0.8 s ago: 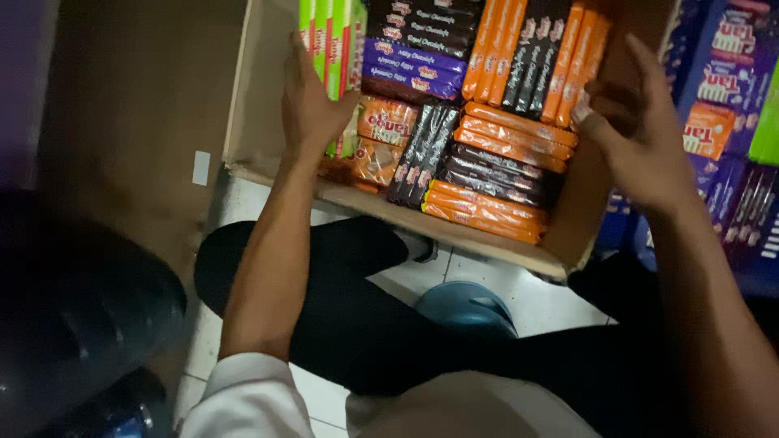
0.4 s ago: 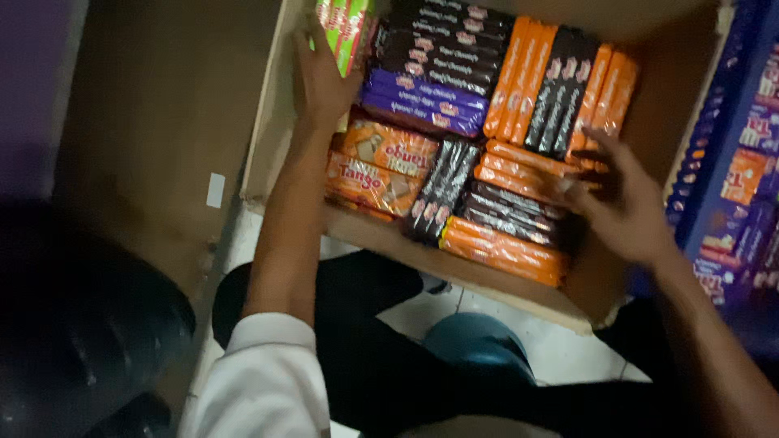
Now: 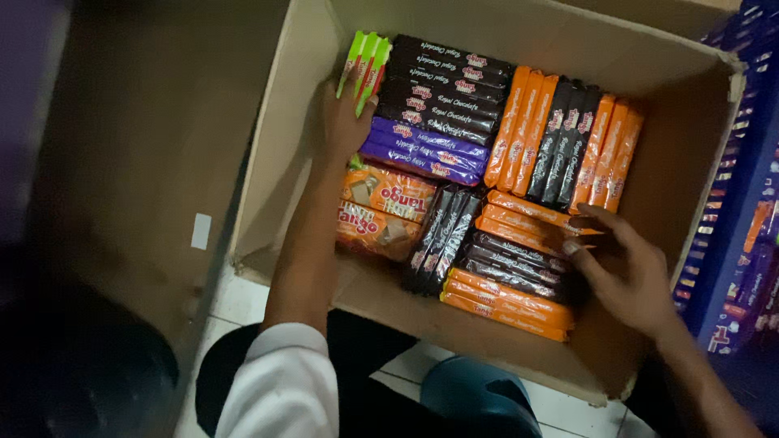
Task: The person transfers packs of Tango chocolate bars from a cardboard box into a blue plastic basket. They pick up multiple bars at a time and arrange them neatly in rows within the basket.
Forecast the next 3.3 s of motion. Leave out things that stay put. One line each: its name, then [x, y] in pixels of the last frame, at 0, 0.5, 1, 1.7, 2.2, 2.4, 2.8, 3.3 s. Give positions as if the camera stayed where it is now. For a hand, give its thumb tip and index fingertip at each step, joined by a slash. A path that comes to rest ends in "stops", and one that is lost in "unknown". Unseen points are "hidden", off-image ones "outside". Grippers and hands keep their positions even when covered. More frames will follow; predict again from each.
bunch of green Tango bars: [362, 83] [367, 80] [363, 101] stops
left hand: [373, 98]/[353, 65] [389, 97]/[367, 60] [657, 203]/[676, 143] [744, 343]/[742, 303] [754, 339]/[738, 307] [752, 338]/[737, 309] [744, 340]/[739, 312] [757, 343]/[757, 300]
right hand: [570, 249]/[580, 209] [565, 248]/[569, 215] outside/[757, 240] [741, 309]/[756, 317] [685, 315]/[690, 314] [696, 317]/[683, 317] [702, 324]/[689, 317] outside

